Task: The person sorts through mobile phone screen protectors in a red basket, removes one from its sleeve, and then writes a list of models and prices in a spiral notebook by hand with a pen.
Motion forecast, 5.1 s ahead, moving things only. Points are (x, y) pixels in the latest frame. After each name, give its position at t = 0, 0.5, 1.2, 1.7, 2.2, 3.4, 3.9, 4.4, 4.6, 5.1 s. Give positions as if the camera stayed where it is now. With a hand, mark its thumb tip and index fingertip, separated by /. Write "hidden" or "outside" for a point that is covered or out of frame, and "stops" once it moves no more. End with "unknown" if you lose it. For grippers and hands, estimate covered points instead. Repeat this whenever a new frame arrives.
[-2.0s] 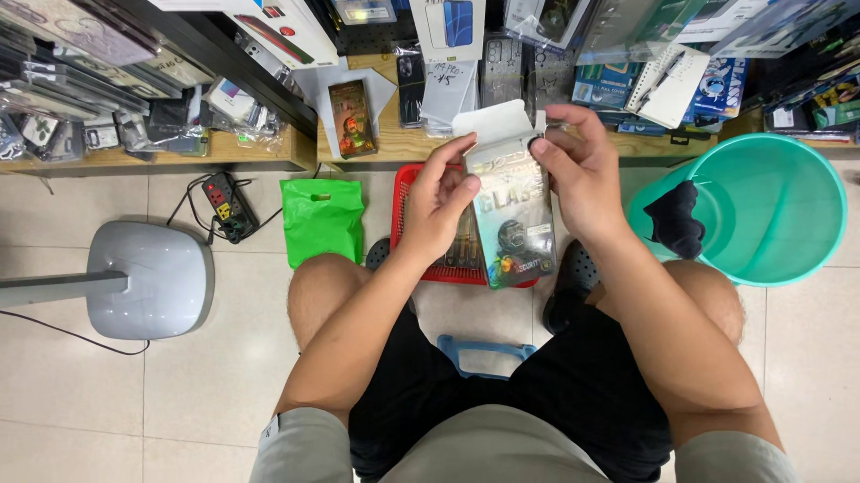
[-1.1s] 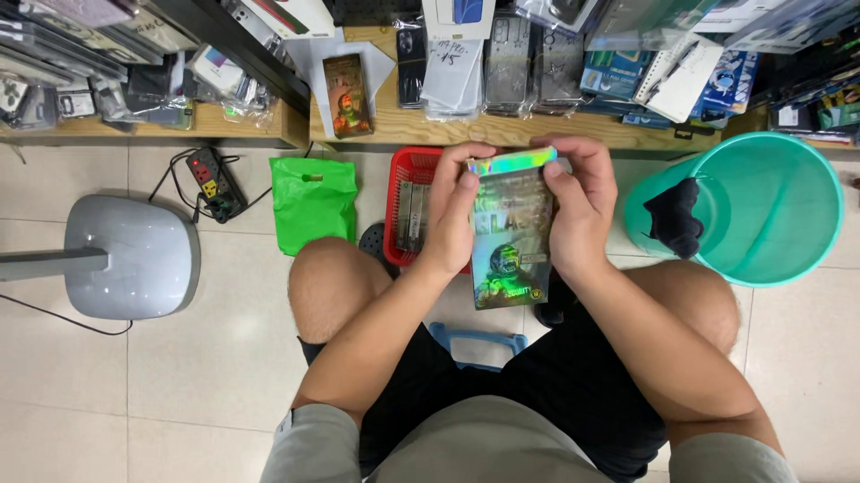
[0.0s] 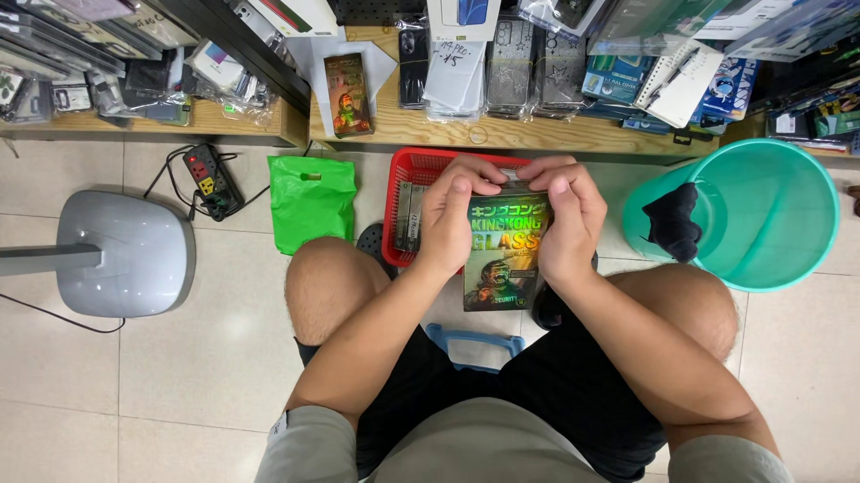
holographic screen protector box: (505, 248) (503, 244) (455, 176) (439, 159) (448, 139) (368, 182) (384, 139) (345, 124) (344, 94) (346, 80)
white spiral notebook: (679, 81) (679, 81) (679, 81) (679, 81) (678, 73) (595, 126) (603, 115) (561, 131) (549, 125) (542, 122)
grey and black pen: (671, 78) (671, 78) (671, 78) (671, 78) (676, 70) (654, 180) (665, 170) (602, 127) (589, 118) (581, 117)
left hand: (464, 175)/(496, 193) (485, 173)/(496, 165) (424, 150)/(389, 105) (413, 139)/(385, 98) (417, 119)/(389, 78) (357, 152)/(316, 97) (361, 111)/(342, 111) (331, 123)/(314, 110) (329, 99)/(318, 87) (381, 125)/(343, 81)
right hand: (554, 177)/(533, 190) (539, 157)/(525, 170) (521, 178)/(501, 159) (665, 144)/(688, 78) (651, 121)/(659, 85) (648, 151)/(654, 125) (654, 141)/(658, 115) (609, 178)/(607, 162) (600, 187)/(601, 172) (594, 191)/(595, 181)

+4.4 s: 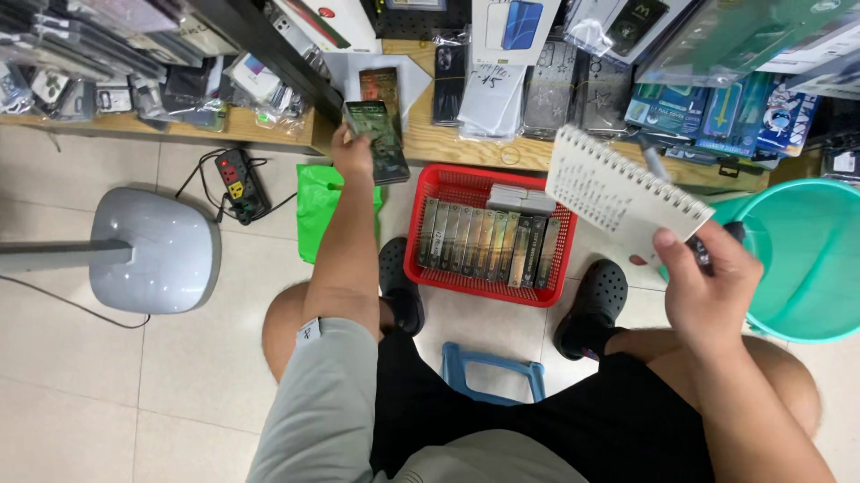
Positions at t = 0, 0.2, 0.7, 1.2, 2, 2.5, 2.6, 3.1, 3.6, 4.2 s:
holographic screen protector box: (378, 140) (379, 109) (383, 99) (376, 96) (367, 118) stops
white spiral notebook: (623, 196) (605, 163) (595, 155) (620, 176) (498, 395) (476, 379) (467, 384) (461, 384) (489, 375) (503, 370)
grey and black pen: (673, 199) (651, 161) (638, 154) (671, 181) hidden outside outside outside outside outside
left hand: (363, 137)/(347, 122) (363, 112)/(352, 100) (414, 143)/(379, 98) (401, 135)/(363, 93) (426, 247)/(514, 173) (448, 239)/(536, 187) (454, 242)/(540, 190) (481, 236)/(554, 218) (507, 254)/(566, 262) (501, 275)/(559, 276)
right hand: (662, 232)/(661, 214) (651, 239)/(652, 222) (643, 243)/(645, 231) (641, 241)/(647, 223) (622, 423)/(607, 355) (543, 317)/(586, 315) (585, 348)/(589, 340) (632, 292)/(613, 307) (550, 324)/(567, 317) (544, 332)/(557, 329)

